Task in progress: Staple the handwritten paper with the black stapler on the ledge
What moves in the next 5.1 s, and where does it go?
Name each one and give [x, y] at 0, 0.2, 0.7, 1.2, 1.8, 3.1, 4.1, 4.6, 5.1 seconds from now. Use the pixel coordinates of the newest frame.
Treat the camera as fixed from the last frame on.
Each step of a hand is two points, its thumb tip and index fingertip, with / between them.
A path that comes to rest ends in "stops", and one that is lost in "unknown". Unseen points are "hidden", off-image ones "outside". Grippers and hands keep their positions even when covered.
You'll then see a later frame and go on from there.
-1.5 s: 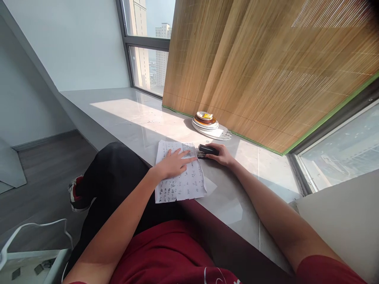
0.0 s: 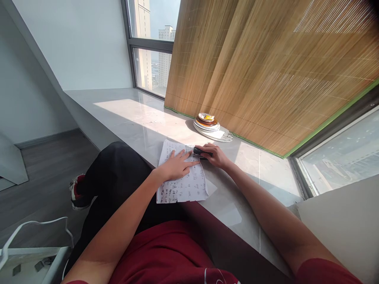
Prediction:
black stapler: [203, 152] [202, 152] [200, 155] [216, 145] [201, 157] [184, 150] [193, 151] stops
right hand: [201, 153]/[194, 147] [201, 153]/[194, 147] [201, 155]/[192, 151] [216, 143]/[213, 137] [198, 157]/[198, 152] [180, 144]/[178, 138] [194, 157]/[195, 152] [207, 146]/[207, 157] [196, 150]/[195, 147]

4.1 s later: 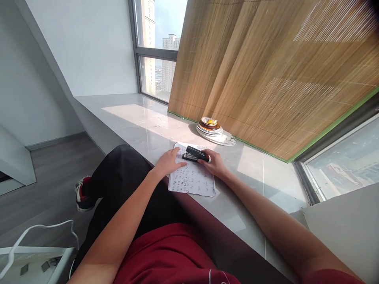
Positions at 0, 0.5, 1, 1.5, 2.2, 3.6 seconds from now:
left hand: [186, 163]/[182, 150] [186, 164]/[181, 151] [186, 164]/[180, 152] [169, 140]/[176, 143] [183, 149]/[180, 145] [167, 140]/[170, 137]
right hand: [197, 160]/[198, 156] [210, 149]/[210, 160] [199, 153]/[199, 150] [195, 164]/[188, 162] [189, 163]/[190, 150] [216, 151]/[213, 146]

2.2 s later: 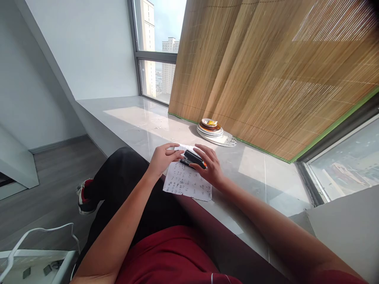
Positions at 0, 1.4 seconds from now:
left hand: [184, 151]/[181, 147] [168, 142]/[170, 139]
right hand: [189, 164]/[190, 152] [217, 153]/[214, 147]

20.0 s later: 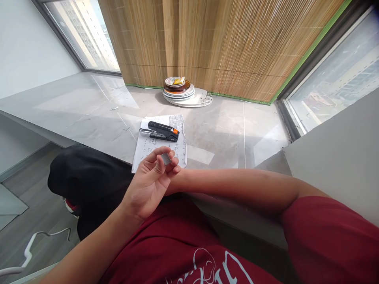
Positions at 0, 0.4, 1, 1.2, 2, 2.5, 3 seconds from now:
strip of staples: [165, 159] [147, 141] [144, 129] [144, 127] hidden hidden hidden
left hand: [167, 154]/[169, 151] [145, 134]/[148, 133] [128, 132]/[131, 130] [141, 130]/[146, 126] [142, 131]/[147, 129] [136, 127]/[139, 129] [124, 128]/[127, 127]
right hand: [165, 162]/[157, 167] [142, 181]/[149, 188] [162, 140]/[161, 128] [163, 140]/[161, 131] [163, 139]/[162, 132] [163, 139]/[161, 131] [162, 139]/[160, 127]

